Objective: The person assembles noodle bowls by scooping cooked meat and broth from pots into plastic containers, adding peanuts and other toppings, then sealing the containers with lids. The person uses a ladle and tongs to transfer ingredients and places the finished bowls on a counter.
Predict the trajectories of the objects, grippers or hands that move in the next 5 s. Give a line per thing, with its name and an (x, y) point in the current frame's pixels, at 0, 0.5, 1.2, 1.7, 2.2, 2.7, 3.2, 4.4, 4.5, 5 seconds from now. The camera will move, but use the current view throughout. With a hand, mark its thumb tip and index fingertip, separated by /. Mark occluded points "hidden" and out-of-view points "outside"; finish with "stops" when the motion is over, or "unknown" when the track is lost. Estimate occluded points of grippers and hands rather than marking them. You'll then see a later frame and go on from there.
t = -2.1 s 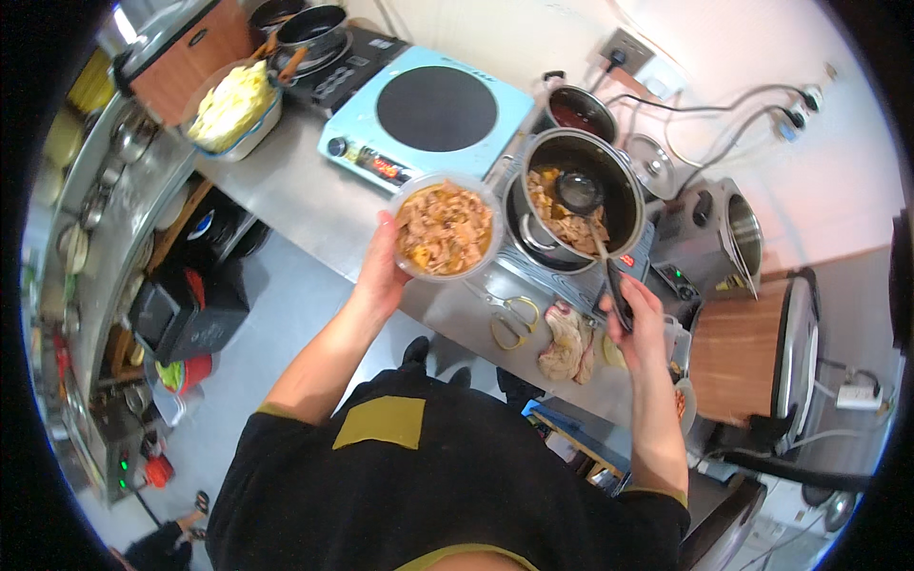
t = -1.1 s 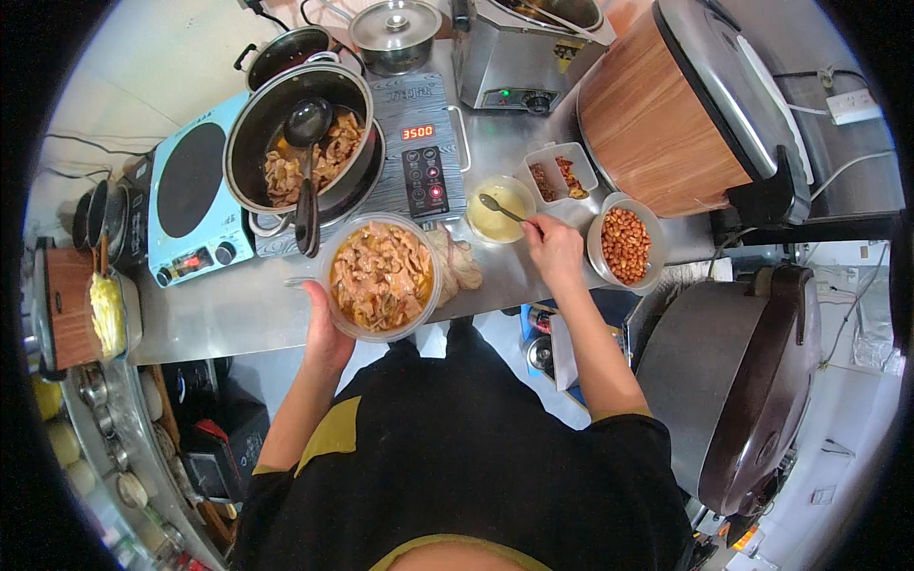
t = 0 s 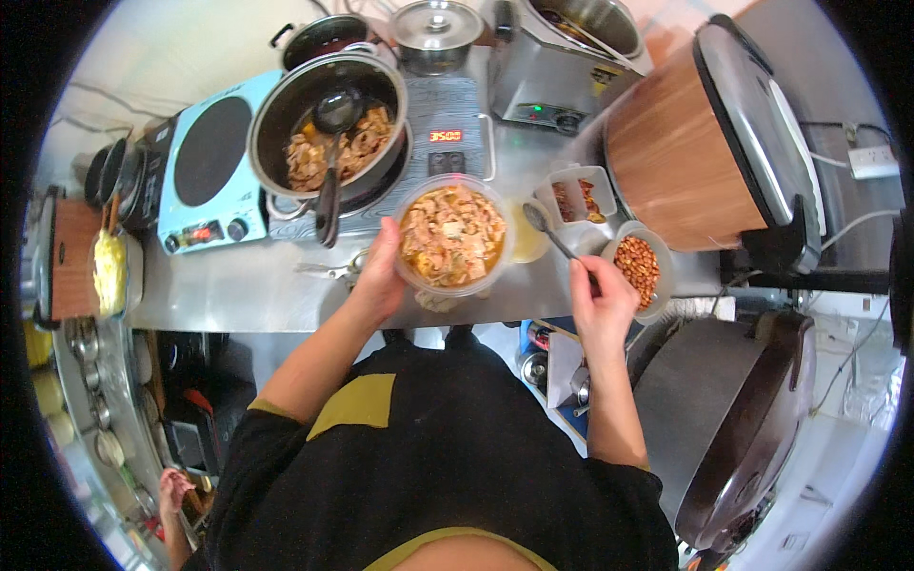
round plastic container of meat: (453, 236) (451, 221) (480, 214) (501, 204) (474, 197) (493, 194) (499, 194) (477, 141) (482, 123) (482, 73)
small dark spoon: (551, 234) (503, 225) stops
shiny silver spoon: hidden (575, 203) (589, 197) (598, 201) (605, 205) (593, 192) (559, 196) (565, 214) stops
long steel ladle: (597, 43) (597, 43) (597, 43) (597, 43) (597, 43) (597, 43) (597, 43) (604, 36) (605, 31) (615, 49)
left hand: (383, 217)/(425, 214) (380, 199)/(425, 196) (419, 190)/(458, 193) (448, 178)/(477, 177) (409, 173)/(452, 177) (437, 165)/(468, 172) (447, 165)/(475, 173) (401, 123)/(447, 119) (407, 103)/(448, 101) (414, 53)/(454, 64)
right hand: (574, 265)/(576, 264) (587, 214)/(597, 216) (633, 221)/(632, 233) (635, 221)/(635, 219) (629, 216)/(628, 225) (637, 222)/(636, 232) (606, 226)/(603, 233) (632, 34)/(624, 35) (654, 36)/(641, 35) (724, 67)/(695, 63)

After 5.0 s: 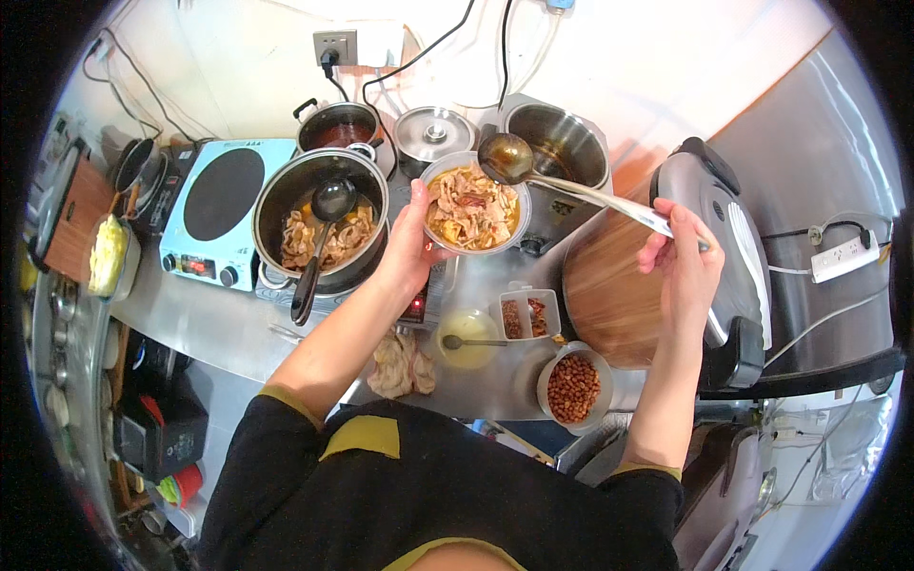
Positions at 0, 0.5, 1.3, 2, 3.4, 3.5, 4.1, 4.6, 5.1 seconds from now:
round plastic container of meat: (473, 206) (471, 210) (437, 260) (401, 361) (99, 471) (93, 471) (82, 459) hidden (77, 459)
long steel ladle: (586, 194) (564, 212) (553, 163) (570, 176) hidden hidden hidden hidden hidden
left hand: (417, 180)/(453, 192) (415, 183)/(449, 197) (375, 241)/(414, 239) (336, 343)/(374, 337) (100, 497)/(104, 483) (95, 494)/(99, 483) (84, 476)/(89, 469) unknown
right hand: (682, 207)/(657, 204) (655, 238)/(634, 229) (569, 193)/(571, 183) (516, 244)/(543, 255) unknown

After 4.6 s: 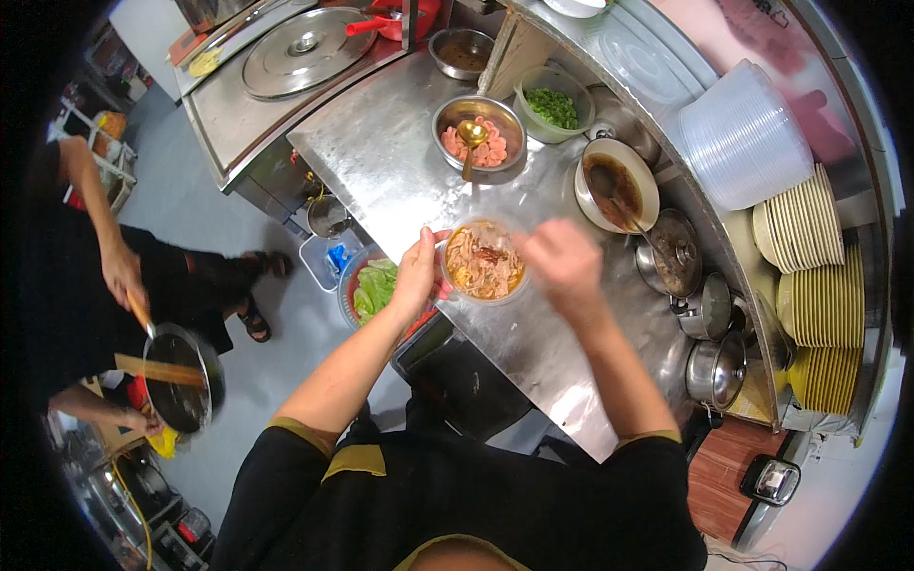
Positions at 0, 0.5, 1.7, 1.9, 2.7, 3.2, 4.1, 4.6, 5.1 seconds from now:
round plastic container of meat: (484, 261) (486, 258) (139, 169) (126, 144) (127, 70) (178, 15) outside outside outside
clear round plastic lid: (494, 246) (486, 255) (138, 167) (125, 143) (128, 69) (178, 14) outside outside outside
left hand: (431, 231)/(448, 237) (456, 256)/(449, 240) (115, 171)/(136, 166) (105, 158)/(123, 148) (120, 75)/(128, 71) unknown
right hand: (534, 243)/(532, 239) (530, 263)/(533, 247) (149, 133)/(151, 149) (135, 119)/(137, 132) (135, 52)/(135, 61) (183, 3)/(184, 9) outside outside outside

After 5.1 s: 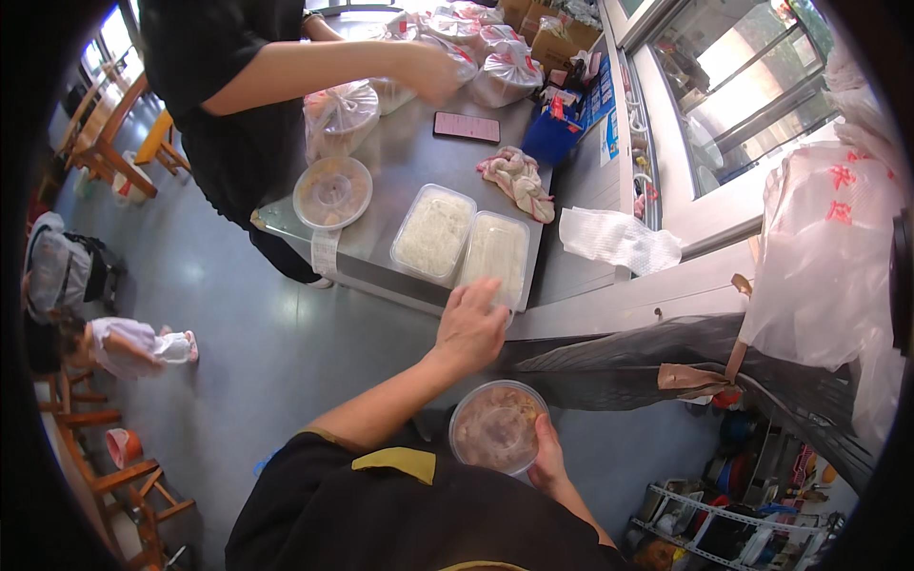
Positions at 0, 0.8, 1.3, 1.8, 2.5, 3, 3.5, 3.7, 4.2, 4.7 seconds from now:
round plastic container of meat: (498, 430) (490, 328) (527, 275) (516, 269) (514, 268) (511, 267) (516, 263) (526, 267) (519, 259) (496, 225)
clear round plastic lid: (498, 427) (490, 326) (530, 271) (518, 266) (514, 265) (511, 264) (517, 260) (528, 265) (520, 257) (496, 222)
paper order slip: (463, 321) (452, 268) (472, 281) (467, 290) (467, 289) (463, 289) (466, 286) (466, 285) (466, 280) (456, 269)
rectangular box of rice: (434, 233) (434, 233) (434, 233) (434, 233) (441, 149) (484, 178) (523, 160) (541, 168) stops
rectangular box of rice: (494, 261) (487, 190) (487, 190) (487, 190) (487, 190) (487, 190) (487, 190) (514, 172) (522, 188) (522, 188)
left hand: (501, 325)/(505, 322) (450, 273)/(445, 267) (463, 287)/(462, 280) (460, 274)/(453, 261) (425, 151)/(412, 156) (462, 185)/(444, 176) (513, 171)/(490, 175) (544, 183)/(507, 187) (469, 242)/(471, 237) (449, 296)/(453, 276)
right hand: (541, 415)/(519, 406) (535, 331)/(509, 319) (557, 292)/(542, 291) (529, 285)/(532, 281) (525, 285)/(531, 281) (523, 284)/(528, 280) (520, 280)/(521, 279) (522, 284)/(522, 284) (527, 277)/(524, 275) (517, 240)/(510, 241)

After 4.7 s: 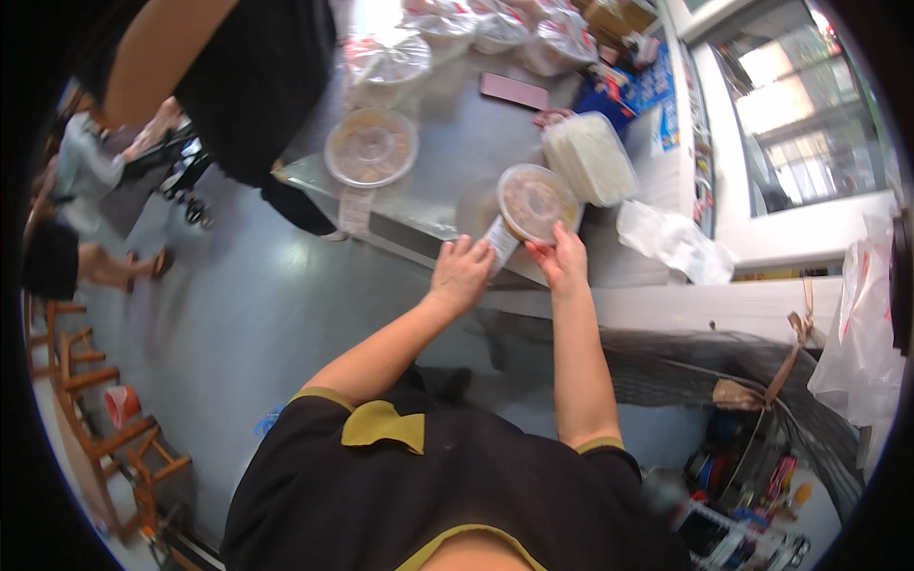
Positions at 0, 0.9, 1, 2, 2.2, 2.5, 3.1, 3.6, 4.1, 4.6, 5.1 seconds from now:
left hand: (485, 271)/(492, 252) (563, 425)/(568, 417) (588, 439)/(593, 432) (714, 386)/(714, 379) (738, 338)/(739, 332) (783, 292)/(785, 288) (793, 243)/(793, 242) (791, 212)/(790, 212) (776, 169)/(777, 165) (757, 116)/(759, 112) (759, 95)/(762, 91)
right hand: (559, 222)/(550, 222) (558, 452)/(554, 447) (560, 450)/(556, 446) (699, 388)/(694, 390) (734, 337)/(729, 339) (715, 373)/(712, 376) (760, 274)/(757, 275) (762, 267)/(759, 270) (766, 190)/(764, 193) (756, 110)/(753, 110) (753, 109)/(750, 110)

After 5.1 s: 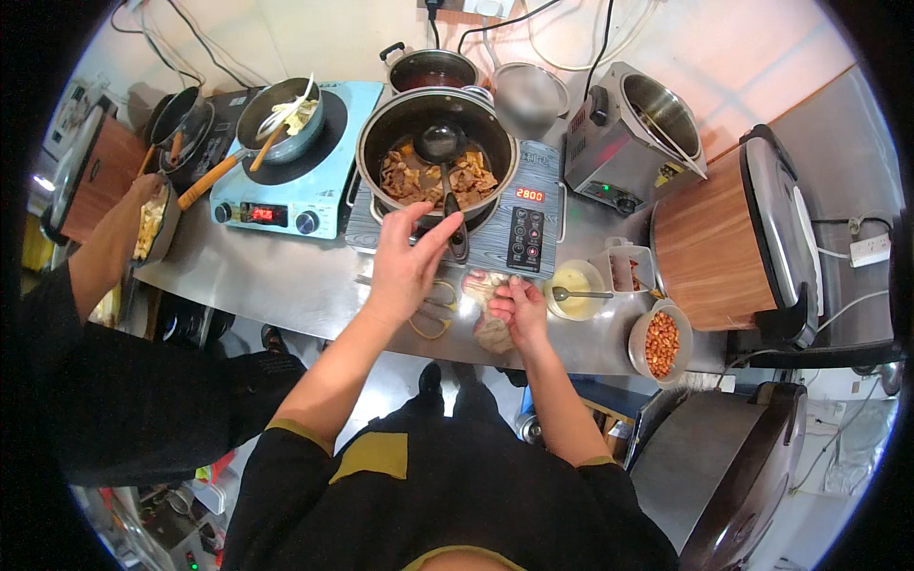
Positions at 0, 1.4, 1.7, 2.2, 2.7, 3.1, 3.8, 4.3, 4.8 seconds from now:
black-handled ladle: (448, 186) (489, 92) (465, 72) (460, 87) (467, 80) (500, 89) (500, 81) (467, 87) (465, 98)
small black-handled sauce pot: (433, 73) (425, 89) (428, 72) (427, 76) (427, 76) (427, 76) (427, 76) (438, 97) (429, 89)
left hand: (440, 246)/(453, 215) (393, 62)/(391, 72) (379, 66)/(372, 62) (308, 225)/(312, 219) (319, 221)/(324, 217) (315, 220)/(320, 216) (346, 166)/(348, 158) (399, 81)/(389, 90) (388, 82)/(381, 88)
right hand: (515, 278)/(507, 283) (571, 151)/(559, 138) (497, 79)/(497, 76) (510, 79)/(496, 85) (533, 74)/(516, 80) (591, 90)/(567, 97) (580, 114)/(567, 103) (505, 84)/(504, 82) (493, 81)/(488, 95)

